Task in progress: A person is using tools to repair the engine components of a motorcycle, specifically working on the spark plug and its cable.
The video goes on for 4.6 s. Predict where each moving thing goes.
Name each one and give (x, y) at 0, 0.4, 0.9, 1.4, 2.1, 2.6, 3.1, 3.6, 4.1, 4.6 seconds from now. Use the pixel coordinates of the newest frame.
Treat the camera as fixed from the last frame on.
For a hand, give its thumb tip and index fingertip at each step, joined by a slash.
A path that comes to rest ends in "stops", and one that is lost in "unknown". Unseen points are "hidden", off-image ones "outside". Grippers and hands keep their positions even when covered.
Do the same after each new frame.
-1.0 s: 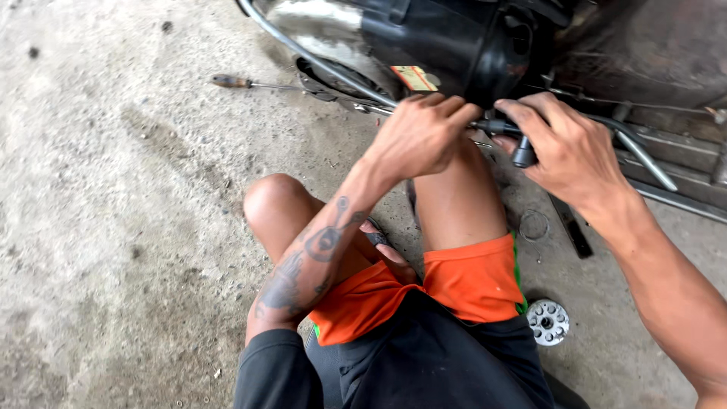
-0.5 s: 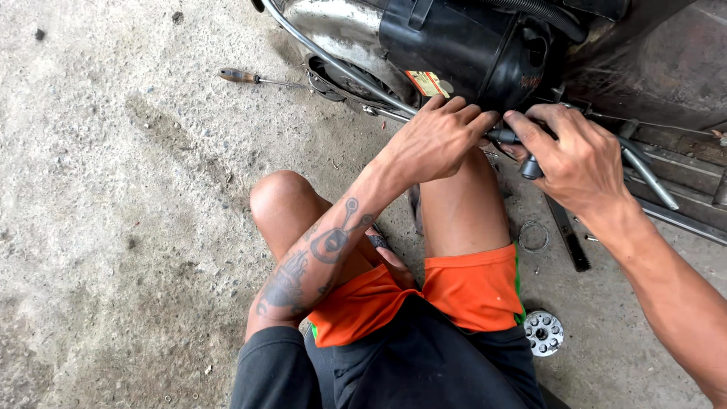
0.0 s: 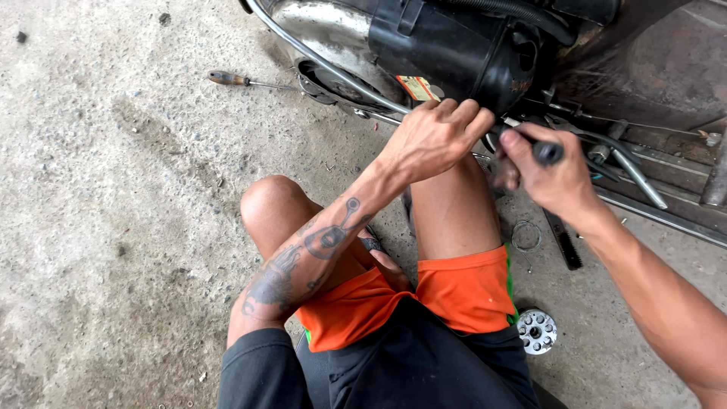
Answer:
black spark plug cap: (543, 149) (538, 125) (532, 125) (516, 130) (526, 118) (507, 118) (492, 110) (490, 101) (520, 118) (552, 122)
grey spark plug cable: (318, 60) (323, 62) (323, 57) (317, 60) (326, 47) (321, 41) (310, 40) (295, 43) (328, 70) (354, 72)
white and metal spark plug: hidden hidden hidden hidden hidden hidden hidden hidden (558, 126) (517, 122)
left hand: (472, 125)/(474, 126) (463, 116)/(483, 104) (474, 116)/(478, 107) (475, 122)/(469, 117) (480, 106)/(480, 92) (455, 103)/(459, 95) (434, 90)/(430, 85) (411, 79)/(413, 73) (487, 120)/(495, 95) (534, 147)/(528, 100)
right hand: (502, 135)/(500, 161) (561, 140)/(546, 79) (512, 127)/(515, 121) (499, 145)/(518, 119) (513, 126)/(527, 108) (482, 118)/(490, 107) (466, 105)/(473, 96) (459, 97)/(467, 86) (599, 113)/(617, 86) (510, 133)/(528, 116)

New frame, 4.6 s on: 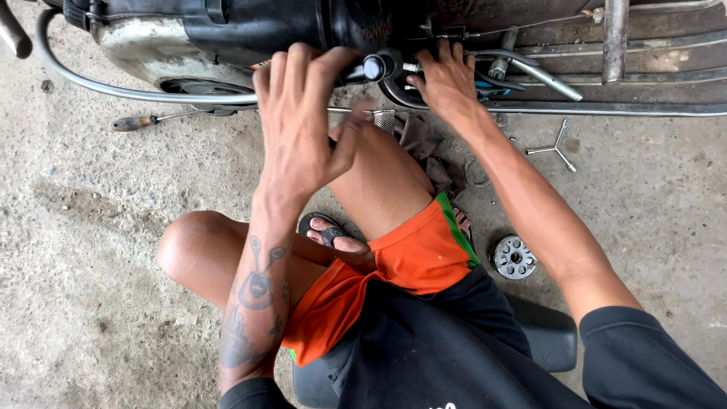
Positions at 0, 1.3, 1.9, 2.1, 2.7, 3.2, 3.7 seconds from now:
black spark plug cap: (377, 67) (263, 74) (280, 85) (290, 88) (301, 124) (266, 101) (265, 117)
grey spark plug cable: (136, 94) (85, 136) (86, 127) (90, 126) (107, 116) (110, 144) (124, 145)
white and metal spark plug: (415, 67) (394, 62) (367, 79) (362, 83) (356, 114) (338, 82) (335, 113)
left hand: (370, 98)/(348, 53) (241, 86)/(267, 64) (255, 99)/(275, 72) (272, 100)/(286, 75) (310, 113)/(307, 109) (260, 91)/(272, 71) (272, 86)/(281, 118)
right hand: (412, 81)/(422, 58) (406, 51)/(386, 34) (346, 87)/(354, 67) (337, 97)/(344, 71) (333, 134)/(317, 78) (337, 99)/(334, 78) (338, 133)/(350, 110)

